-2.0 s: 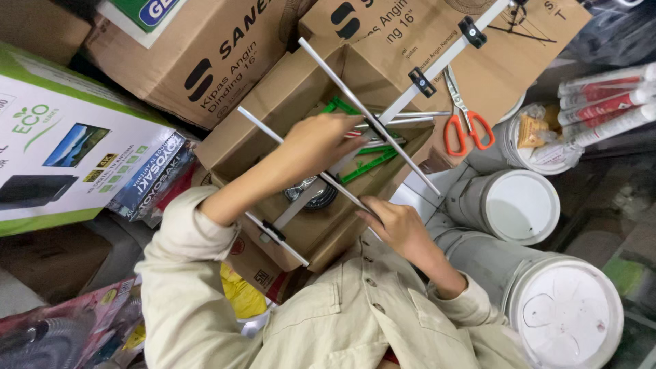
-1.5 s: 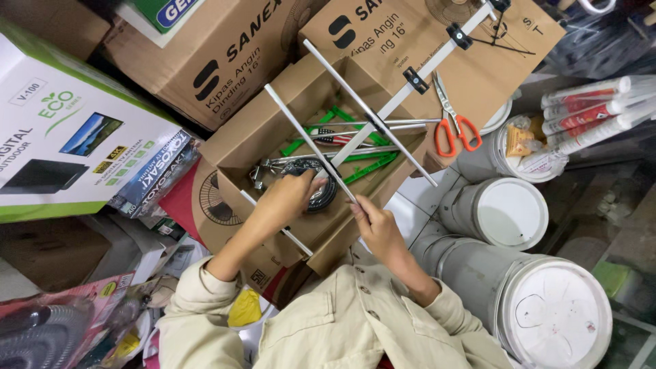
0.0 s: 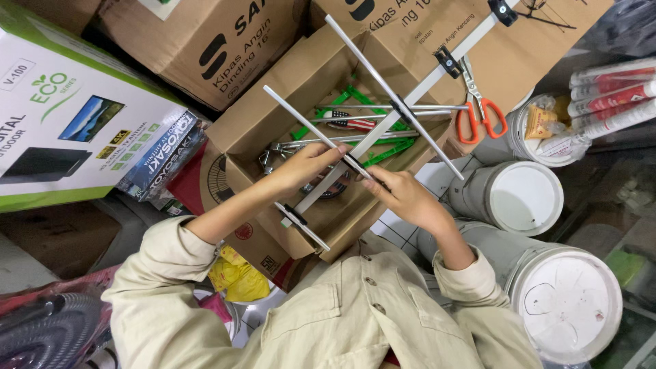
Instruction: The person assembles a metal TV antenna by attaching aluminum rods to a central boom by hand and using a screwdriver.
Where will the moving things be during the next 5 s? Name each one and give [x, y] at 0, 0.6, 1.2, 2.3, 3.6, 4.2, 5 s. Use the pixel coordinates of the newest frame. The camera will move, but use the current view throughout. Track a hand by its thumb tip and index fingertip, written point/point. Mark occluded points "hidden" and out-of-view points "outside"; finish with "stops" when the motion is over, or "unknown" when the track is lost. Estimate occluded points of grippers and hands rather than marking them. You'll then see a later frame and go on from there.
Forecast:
metal TV antenna boom with black clips and green housing: [400, 111] [401, 109] [399, 109] [392, 107] [402, 84] [406, 84] [408, 88]
aluminum antenna rod: [336, 149] [338, 148] [344, 155] [335, 152] [318, 155] [305, 173] [316, 166]
aluminum antenna rod: hidden hidden hidden hidden [436, 164] [455, 131] [406, 38]
left hand: [342, 149]/[356, 152] [341, 140]/[350, 166] [349, 153]/[353, 163] [340, 149]/[345, 158] [389, 67]/[367, 52] [383, 95]/[387, 66] [410, 97]/[399, 95]
right hand: [365, 184]/[370, 180] [366, 182]/[366, 179] [400, 158]/[396, 155] [379, 140]/[377, 126] [497, 195]/[490, 183] [504, 183]/[498, 173] [450, 115]/[446, 101]

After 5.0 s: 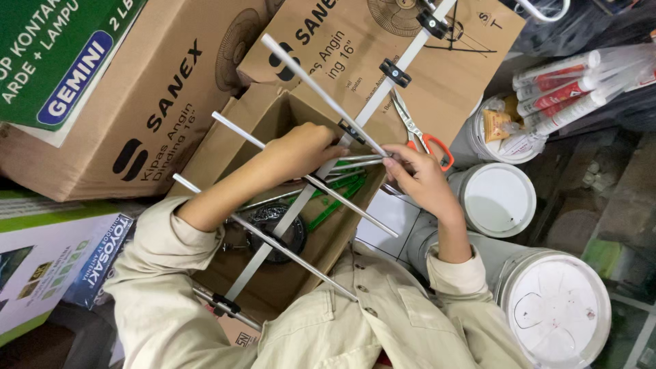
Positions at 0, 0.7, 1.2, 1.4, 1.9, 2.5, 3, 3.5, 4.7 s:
aluminum antenna rod: [331, 101] [326, 114] [348, 128] [351, 129] [352, 127] [350, 126] stops
left hand: [346, 154]/[337, 150] [355, 156]/[335, 156] [343, 111]/[351, 125] [345, 113]/[354, 127] [351, 109]/[351, 125] [352, 113]/[353, 131] [351, 113]/[355, 128] [348, 122]/[348, 136] [345, 115]/[314, 128]
right hand: [386, 163]/[381, 149] [379, 146]/[360, 132] [391, 157]/[370, 136] [382, 153]/[369, 145] [375, 147]/[361, 128] [372, 143]/[362, 112] [371, 142]/[359, 118] [365, 149]/[357, 116] [363, 135]/[351, 138]

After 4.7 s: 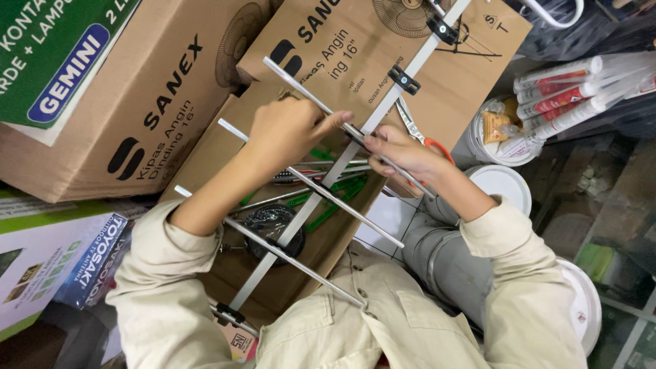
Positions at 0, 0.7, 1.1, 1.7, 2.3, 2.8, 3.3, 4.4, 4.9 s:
metal TV antenna boom with black clips and green housing: [355, 146] [353, 148] [352, 149] [353, 150] [347, 150] [347, 151] [346, 150] [340, 149] [327, 153]
aluminum antenna rod: [271, 246] [271, 246] [271, 246] [271, 246] [271, 246] [271, 246] [271, 246] [261, 250] [245, 248]
aluminum antenna rod: [350, 128] [350, 133] [351, 136] [359, 142] [354, 140] [341, 132] [337, 128] [339, 132] [325, 134]
left hand: [349, 117]/[316, 129] [345, 105]/[319, 114] [342, 105]/[316, 117] [341, 111]/[317, 123] [341, 107]/[326, 97] [342, 177]/[323, 163] [338, 175]/[321, 161] [334, 174]/[317, 163] [323, 172]/[302, 164]
right hand: [365, 137]/[353, 140] [358, 141]/[353, 142] [357, 141]/[352, 139] [359, 141]/[354, 136] [386, 156]/[374, 149] [396, 180]/[392, 164] [399, 168]/[387, 182] [415, 183]/[405, 171] [394, 188]/[384, 180]

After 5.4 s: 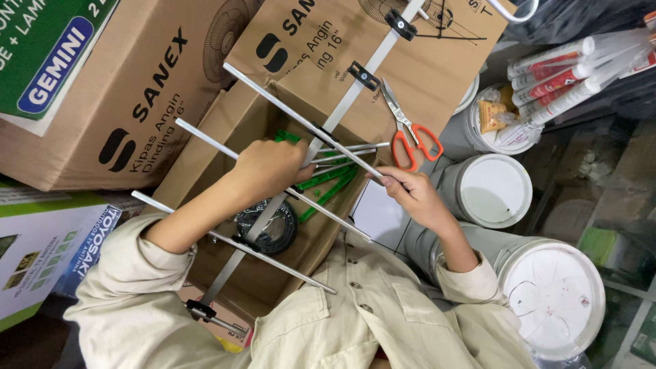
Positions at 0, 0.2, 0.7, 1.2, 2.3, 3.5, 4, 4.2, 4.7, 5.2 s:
metal TV antenna boom with black clips and green housing: [316, 144] [316, 144] [317, 144] [317, 141] [297, 167] [300, 172] [301, 175] [300, 177] stops
aluminum antenna rod: [235, 243] [235, 243] [235, 243] [234, 244] [191, 296] [175, 308] [175, 316] [170, 324] stops
aluminum antenna rod: [313, 129] [313, 129] [312, 129] [308, 126] [273, 176] [268, 206] stops
aluminum antenna rod: hidden hidden hidden hidden hidden [346, 152] [346, 152] [347, 155] [398, 153] [409, 147]
left hand: [311, 170]/[294, 158] [311, 172]/[293, 159] [309, 170]/[291, 160] [309, 168]/[288, 161] [288, 206]/[254, 204] [331, 143]/[326, 154] [332, 141]/[326, 150] [341, 160]/[324, 137] [329, 178]/[325, 141] [330, 176]/[321, 151]
right hand: [383, 180]/[373, 175] [384, 180]/[372, 176] [382, 181]/[371, 176] [380, 180]/[367, 176] [339, 230]/[331, 220] [335, 239]/[326, 232] [378, 156]/[379, 132] [380, 150]/[377, 140] [453, 146]/[460, 140] [502, 149]/[491, 146]

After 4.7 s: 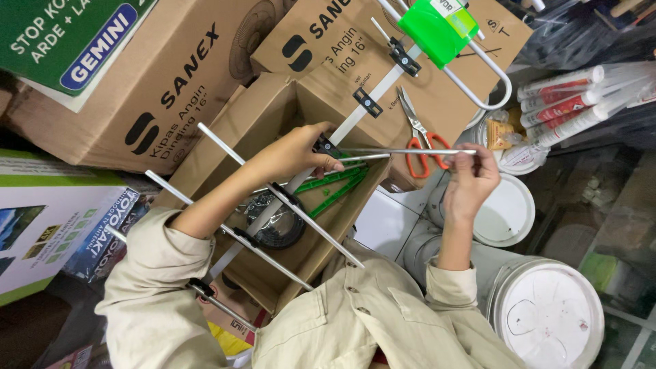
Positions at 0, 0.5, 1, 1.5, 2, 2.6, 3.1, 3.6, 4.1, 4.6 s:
aluminum antenna rod: [408, 152] [419, 150] [444, 176] [404, 148] [351, 134] [319, 134] [319, 148] [324, 121] [332, 119] [343, 163]
left hand: [341, 170]/[340, 136] [343, 168]/[335, 145] [335, 172]/[325, 127] [332, 175]/[315, 120] [290, 112]/[312, 104] [286, 108]/[289, 112] [310, 124]/[300, 143] [288, 105]/[304, 99] [327, 168]/[318, 136] [330, 166]/[327, 163]
right hand: [461, 151]/[467, 146] [507, 159]/[497, 156] [520, 174]/[509, 172] [458, 167]/[448, 161] [465, 172]/[454, 167] [408, 188]/[406, 180] [403, 193]/[392, 205] [397, 187]/[382, 196] [391, 192]/[382, 182] [403, 213]/[402, 199]

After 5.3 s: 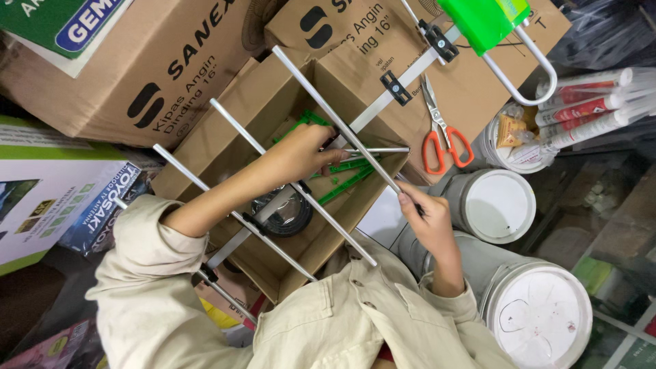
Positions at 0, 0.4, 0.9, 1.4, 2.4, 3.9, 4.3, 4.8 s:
metal TV antenna boom with black clips and green housing: [327, 150] [327, 133] [343, 151] [336, 135] [331, 146] [339, 153] [336, 152] [333, 150]
aluminum antenna rod: [198, 270] [176, 260] [57, 223] [106, 176] [205, 263] [210, 257] stops
aluminum antenna rod: [293, 182] [285, 161] [285, 149] [281, 144] [299, 177] stops
aluminum antenna rod: [346, 130] [344, 107] [391, 84] [414, 66] [338, 71] [353, 129] [349, 127] [347, 124]
left hand: [348, 156]/[335, 155] [344, 145]/[333, 135] [341, 161]/[343, 150] [352, 142]/[344, 131] [351, 147]/[339, 147] [357, 118]/[363, 144] [353, 116]/[348, 144] [350, 113]/[339, 144]
right hand: [400, 196]/[397, 183] [391, 181]/[385, 170] [408, 167]/[400, 164] [422, 124]/[416, 121] [391, 149]/[389, 137] [369, 143]/[360, 129] [361, 157]/[356, 124] [359, 149]/[354, 125]

